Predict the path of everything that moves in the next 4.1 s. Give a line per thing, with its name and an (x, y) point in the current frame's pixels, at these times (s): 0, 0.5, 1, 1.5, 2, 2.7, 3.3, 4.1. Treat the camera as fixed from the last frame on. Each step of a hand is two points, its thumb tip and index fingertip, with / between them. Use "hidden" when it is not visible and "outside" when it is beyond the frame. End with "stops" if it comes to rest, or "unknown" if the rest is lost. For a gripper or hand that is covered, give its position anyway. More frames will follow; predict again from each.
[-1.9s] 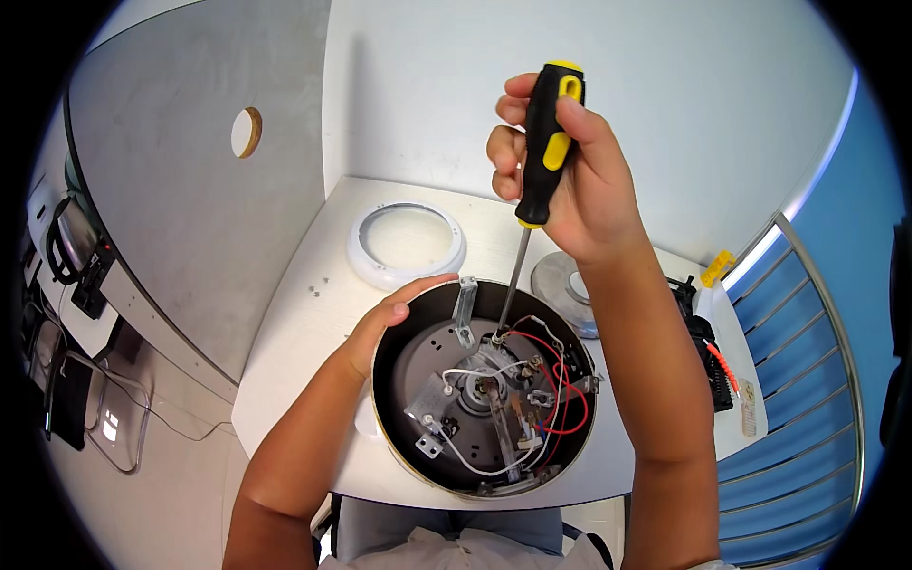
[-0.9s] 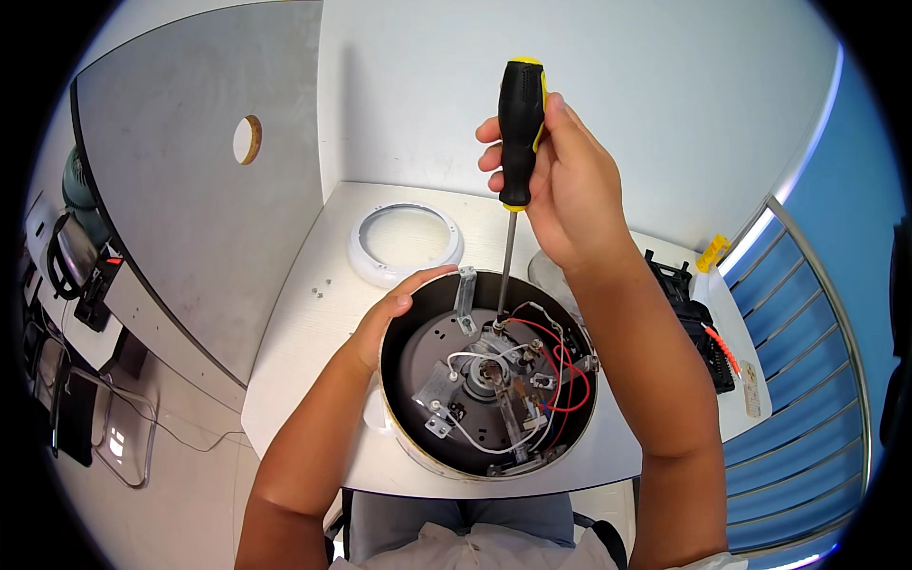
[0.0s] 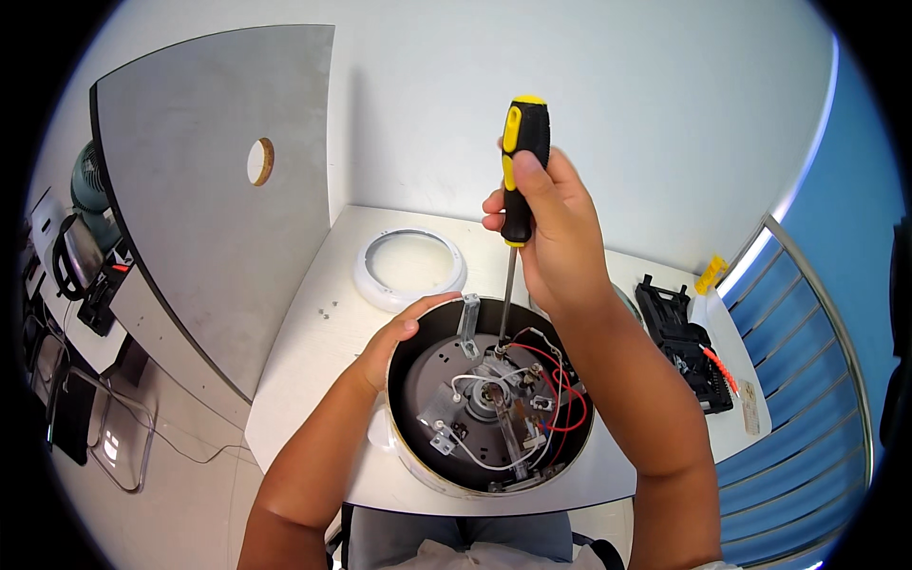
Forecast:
right hand: (534, 145)/(505, 158) (518, 157)/(511, 153) (523, 157)/(516, 159) (544, 145)/(514, 140) (548, 149)/(512, 155) (530, 157)/(509, 168) (535, 154)/(519, 147) (525, 162)/(520, 140)

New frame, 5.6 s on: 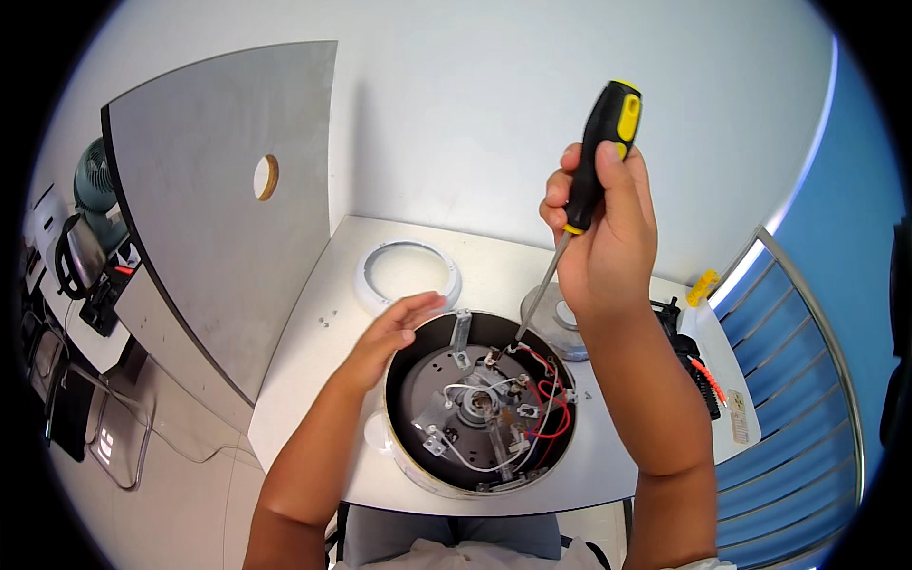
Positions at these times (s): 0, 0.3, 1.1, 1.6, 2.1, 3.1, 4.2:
black and yellow screwdriver: (589, 192) (646, 209) (565, 302) (532, 316) (530, 317) (667, 364) (654, 369)
small metal screw: (510, 349) (532, 354) (496, 335) (501, 341) hidden hidden hidden
left hand: (410, 331)/(431, 295) (491, 362)/(501, 322) (493, 335)/(500, 327) (497, 346)/(495, 334) (497, 334)/(496, 323) (565, 434)/(565, 434) (346, 297)/(357, 286)
right hand: (608, 146)/(593, 139) (675, 175)/(659, 167) (551, 334)/(559, 306) (518, 344)/(530, 317) (517, 351)/(527, 317) (680, 341)/(677, 338) (688, 347)/(672, 337)

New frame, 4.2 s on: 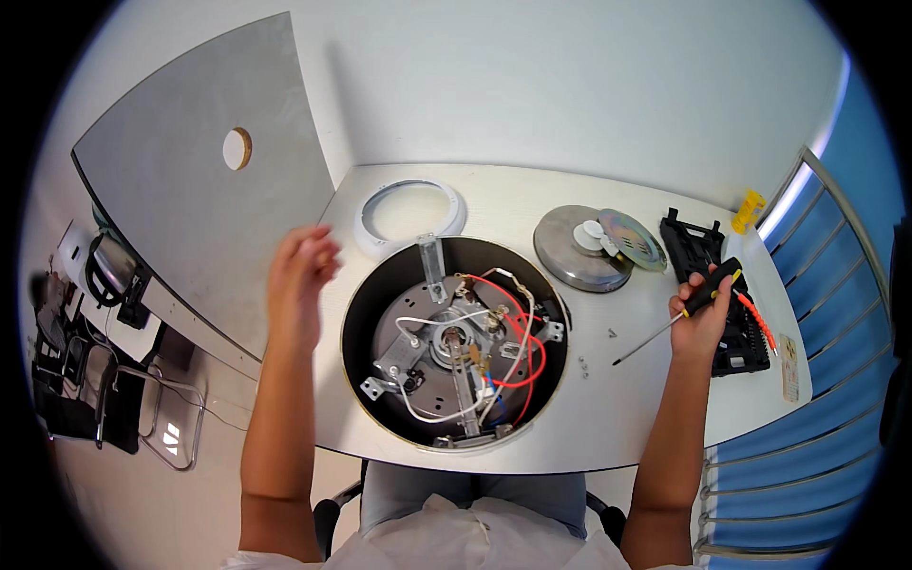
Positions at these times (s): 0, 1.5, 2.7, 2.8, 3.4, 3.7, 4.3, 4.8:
black and yellow screwdriver: (691, 305) (687, 320) (691, 322) (691, 321) (688, 322) (690, 322) (686, 325) (627, 349)
round rice cooker body with exposed wiring: (455, 345) (447, 338) (430, 329) (430, 329) (433, 325) (441, 326) stops
left hand: (307, 241)/(326, 230) (343, 258)/(418, 246) (337, 264)/(420, 247) stops
right hand: (730, 278)/(711, 266) (715, 287)/(713, 260) (721, 289)/(708, 260) (721, 289)/(708, 260) (721, 288)/(703, 260) (722, 287)/(704, 263) (721, 287)/(701, 262) (710, 285)/(690, 262)

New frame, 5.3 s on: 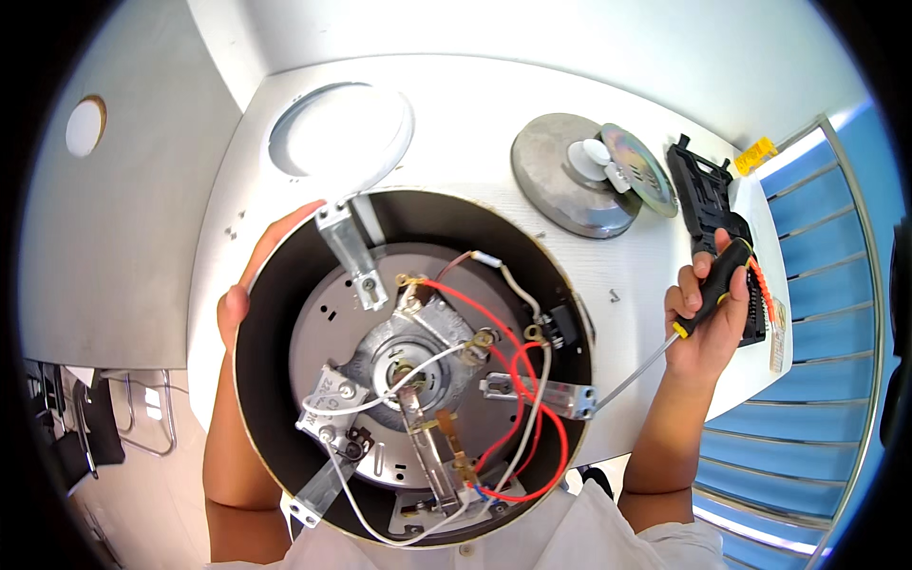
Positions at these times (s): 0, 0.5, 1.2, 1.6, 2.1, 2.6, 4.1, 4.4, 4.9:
black and yellow screwdriver: (693, 316) (697, 320) (696, 320) (695, 321) (694, 319) (694, 317) (675, 319) (661, 300) (662, 310)

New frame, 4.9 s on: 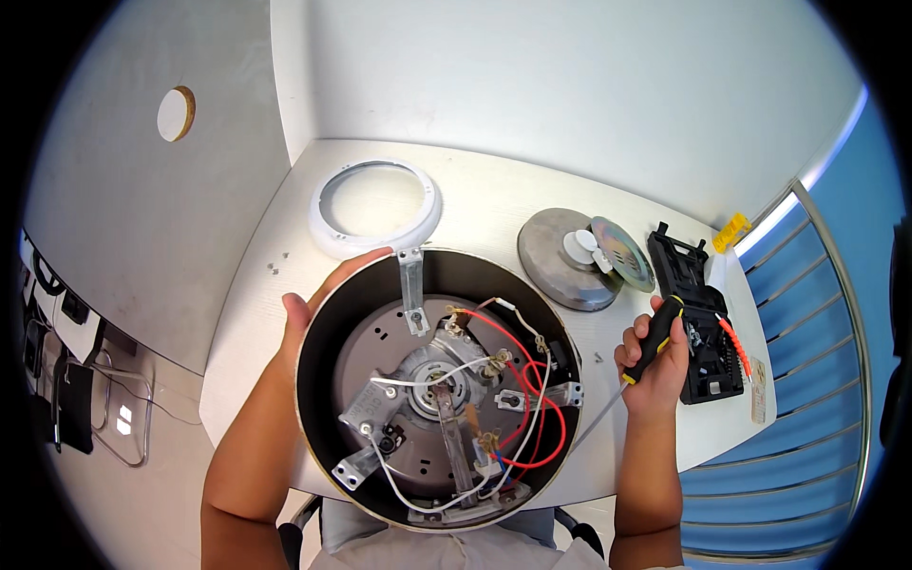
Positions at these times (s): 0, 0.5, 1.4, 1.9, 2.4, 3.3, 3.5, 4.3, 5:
black and yellow screwdriver: (638, 363) (645, 365) (792, 331) (675, 291) (670, 348) (717, 319) (711, 313) (682, 272) (674, 333)
left hand: (277, 294)/(390, 254) (309, 299)/(397, 258) (312, 281)/(410, 262) (314, 280)/(418, 278) unknown
right hand: (680, 317)/(657, 299) (682, 322)/(656, 300) (854, 331)/(843, 297) (847, 207)/(767, 89) (858, 308)/(771, 174) (859, 295)/(750, 149) (855, 294)/(738, 152) (831, 219)/(691, 112) (870, 328)/(631, 179)

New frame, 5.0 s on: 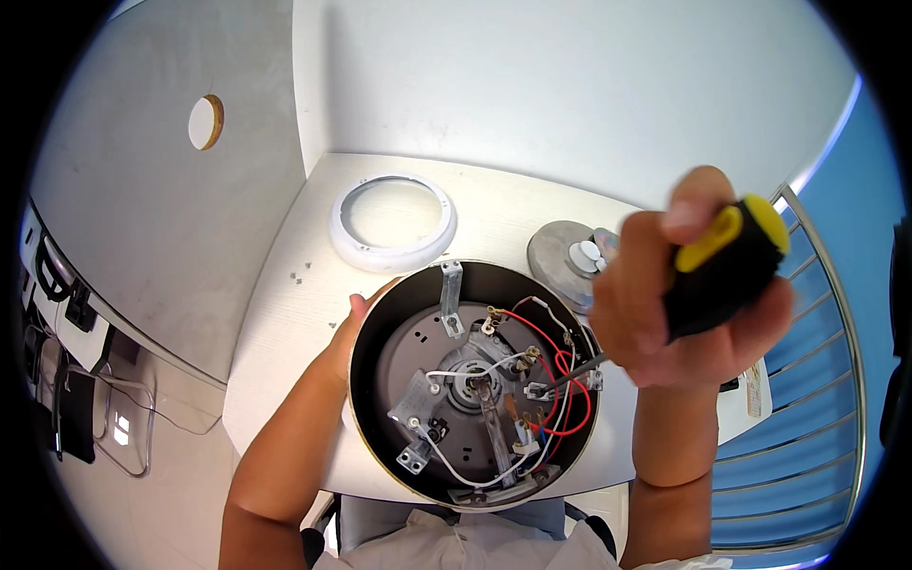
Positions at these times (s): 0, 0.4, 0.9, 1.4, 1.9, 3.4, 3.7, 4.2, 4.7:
black and yellow screwdriver: (684, 296) (428, 528) outside (621, 457) (624, 466) (632, 468) (637, 478) (644, 466) (644, 466)
round rice cooker body with exposed wiring: hidden hidden hidden (475, 380) (479, 387) (476, 392) (479, 402) (474, 406) (464, 399)
right hand: (807, 287)/(657, 209) outside/(265, 569) outside/(511, 529) (587, 491)/(599, 397) (591, 496)/(601, 404) (605, 501)/(599, 417) (610, 511)/(600, 428) (624, 500)/(610, 419) (623, 513)/(615, 430)

